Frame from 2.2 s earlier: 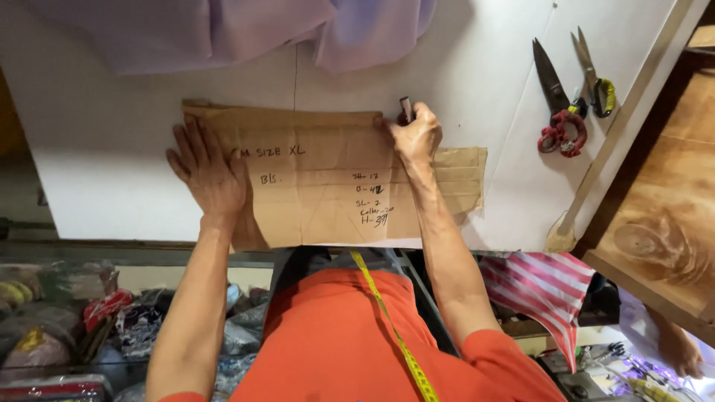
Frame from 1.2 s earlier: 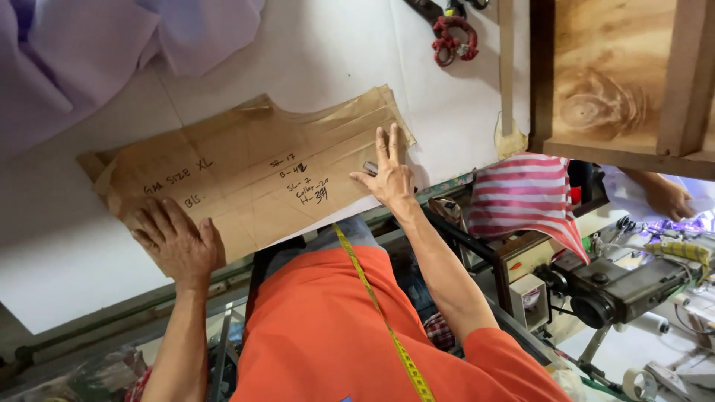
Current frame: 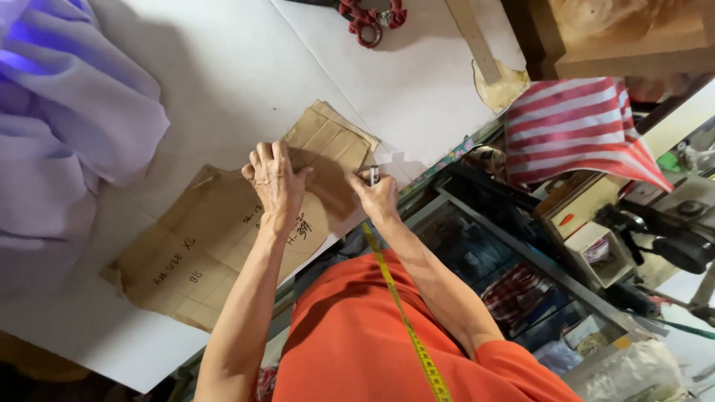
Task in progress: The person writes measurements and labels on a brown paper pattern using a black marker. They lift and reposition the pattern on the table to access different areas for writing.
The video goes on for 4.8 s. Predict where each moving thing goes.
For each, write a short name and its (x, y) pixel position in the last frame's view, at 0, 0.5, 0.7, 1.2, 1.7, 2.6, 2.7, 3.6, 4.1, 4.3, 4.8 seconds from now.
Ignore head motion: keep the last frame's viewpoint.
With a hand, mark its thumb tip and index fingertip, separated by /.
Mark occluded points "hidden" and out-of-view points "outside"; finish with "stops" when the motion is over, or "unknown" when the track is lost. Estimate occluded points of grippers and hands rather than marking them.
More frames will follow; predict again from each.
brown paper pattern: (248, 221) (255, 218) (256, 216) (255, 213) (255, 214) (253, 214) (256, 213) (255, 210) stops
left hand: (307, 172)/(285, 153) (306, 161)/(288, 145) (307, 163)/(288, 144) (308, 171)/(285, 151) (307, 170)/(287, 155) (289, 191)/(275, 180) (294, 188)/(279, 175) (291, 170)/(277, 162) (292, 165)/(280, 161) stops
right hand: (347, 174)/(354, 177) (355, 172)/(356, 179) (356, 169)/(355, 177) (357, 169)/(356, 182) (357, 165)/(358, 181) (359, 171)/(357, 187) (360, 170)/(356, 187) (358, 162)/(356, 185) stops

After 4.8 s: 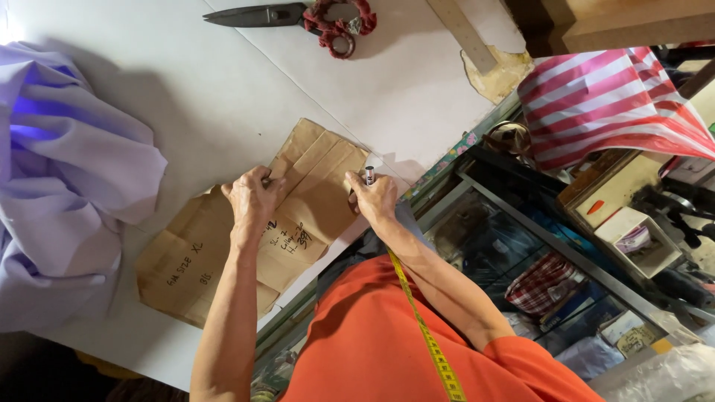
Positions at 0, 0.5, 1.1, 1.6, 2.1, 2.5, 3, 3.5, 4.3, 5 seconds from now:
brown paper pattern: (257, 226) (257, 227) (255, 227) (250, 243) stops
silver-barreled black marker: (369, 176) (370, 175) (373, 175) (387, 181) (368, 155) (393, 71) (328, 107) (323, 116) stops
left hand: (285, 181)/(273, 176) (286, 180)/(273, 176) (283, 181)/(275, 175) (384, 205)/(366, 197) (363, 190)/(363, 212) (345, 198)/(343, 189) (324, 164)/(310, 133) (312, 162)/(299, 132) (309, 151)/(295, 129) (308, 156)/(295, 130)
right hand: (345, 176)/(351, 196) (345, 175)/(352, 193) (345, 177)/(353, 194) (376, 158)/(361, 185) (341, 146)/(357, 167) (397, 31)/(382, 66) (304, 115)/(312, 110) stops

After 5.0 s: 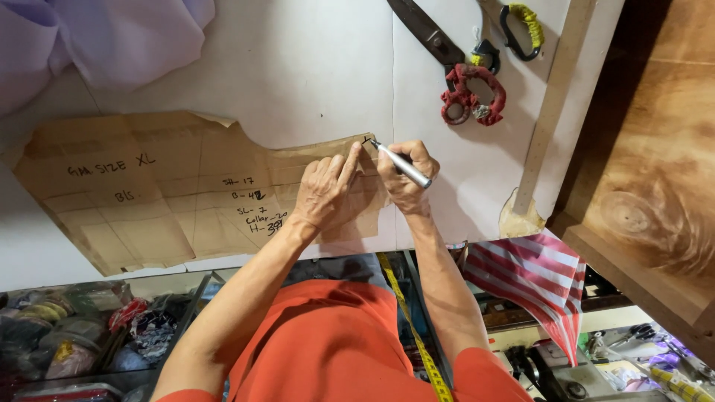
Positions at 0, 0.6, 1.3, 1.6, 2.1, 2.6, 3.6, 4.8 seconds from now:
silver-barreled black marker: (401, 163) (398, 168) (400, 169) (402, 168) (417, 197) (415, 197) (378, 167) (367, 247)
black marker cap: hidden hidden hidden hidden (338, 190) hidden hidden (298, 225)
left hand: (347, 173)/(358, 146) (351, 174)/(359, 145) (352, 170)/(357, 146) (354, 172)/(354, 150) (333, 170)/(346, 165) (340, 194)/(336, 178) (352, 193)/(355, 164) (270, 199)/(320, 188)
right hand: (385, 149)/(391, 153) (380, 152)/(388, 155) (383, 154)/(390, 159) (384, 156)/(390, 157) (398, 190)/(402, 185) (385, 182)/(392, 181) (356, 159)/(366, 155) (349, 241)/(351, 234)

